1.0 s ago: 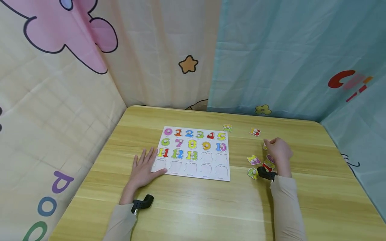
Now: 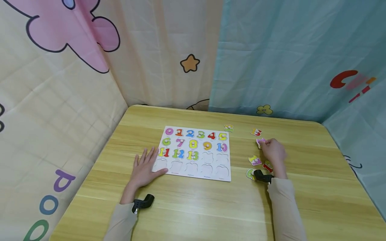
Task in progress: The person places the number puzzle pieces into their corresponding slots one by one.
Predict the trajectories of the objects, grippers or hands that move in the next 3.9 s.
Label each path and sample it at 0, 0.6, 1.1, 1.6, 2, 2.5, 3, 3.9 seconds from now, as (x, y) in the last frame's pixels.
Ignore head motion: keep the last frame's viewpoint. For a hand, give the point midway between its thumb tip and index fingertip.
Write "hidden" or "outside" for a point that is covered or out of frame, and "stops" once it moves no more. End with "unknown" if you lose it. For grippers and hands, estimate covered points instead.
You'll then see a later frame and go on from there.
pink and yellow number 14 piece: (261, 143) (211, 154) (206, 156) stops
yellow and red number 15 piece: (256, 132) (256, 132) (256, 132) (256, 132) (256, 132) (257, 132) (256, 132) (225, 153)
right hand: (262, 144) (212, 155) (206, 158) (206, 158) (213, 152) (256, 130) (257, 133) (226, 155)

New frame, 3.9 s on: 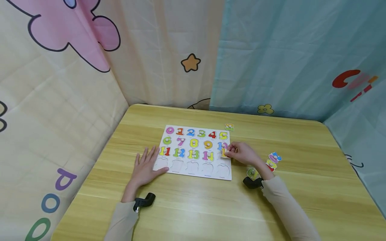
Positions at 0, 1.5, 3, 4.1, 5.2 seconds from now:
green and orange number 16 piece: (229, 127) (229, 127) (230, 127) (194, 153) (161, 162)
right hand: (227, 154) (223, 159) (229, 127) (194, 151) (160, 164)

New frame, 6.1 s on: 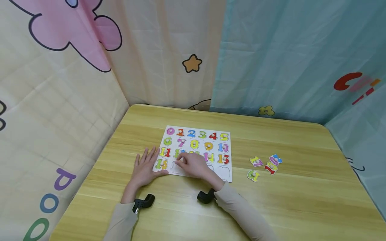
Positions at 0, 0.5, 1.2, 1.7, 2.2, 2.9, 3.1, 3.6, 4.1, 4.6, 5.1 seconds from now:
yellow and pink number 17 piece: (256, 161) (256, 161) (255, 161) (224, 158) (180, 169) (177, 165) stops
red and yellow number 18 piece: (271, 168) (271, 168) (271, 168) (271, 168) (271, 168) (271, 168) (271, 168) (271, 168) (271, 167) (270, 165) (256, 164)
right hand: (176, 163) (250, 158) (257, 163) (226, 160) (181, 171) (176, 168) (176, 168) (184, 168) (254, 157) (271, 166) (258, 165)

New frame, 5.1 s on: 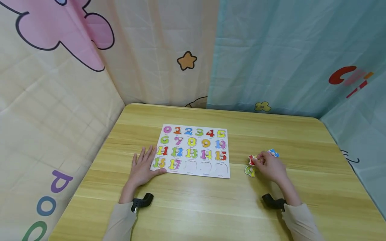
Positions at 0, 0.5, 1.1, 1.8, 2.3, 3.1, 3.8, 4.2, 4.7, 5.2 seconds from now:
red and yellow number 18 piece: (253, 160) (206, 165) (190, 165) stops
yellow and green number 19 piece: (250, 171) (250, 171) (250, 171) (250, 171) (249, 171) (248, 171) (237, 172) (212, 169) (205, 168) (205, 167)
right hand: (255, 161) (206, 166) (189, 168) (189, 168) (225, 164) (249, 173) (238, 173) (213, 169) (205, 170) (205, 171)

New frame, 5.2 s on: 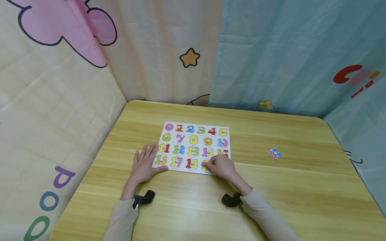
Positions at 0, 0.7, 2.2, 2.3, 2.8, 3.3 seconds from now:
blue and pink number 20 piece: (275, 153) (275, 153) (263, 150) (255, 151) (225, 165) (222, 167)
right hand: (206, 169) (209, 171) (265, 153) (256, 154) (227, 169) (222, 170)

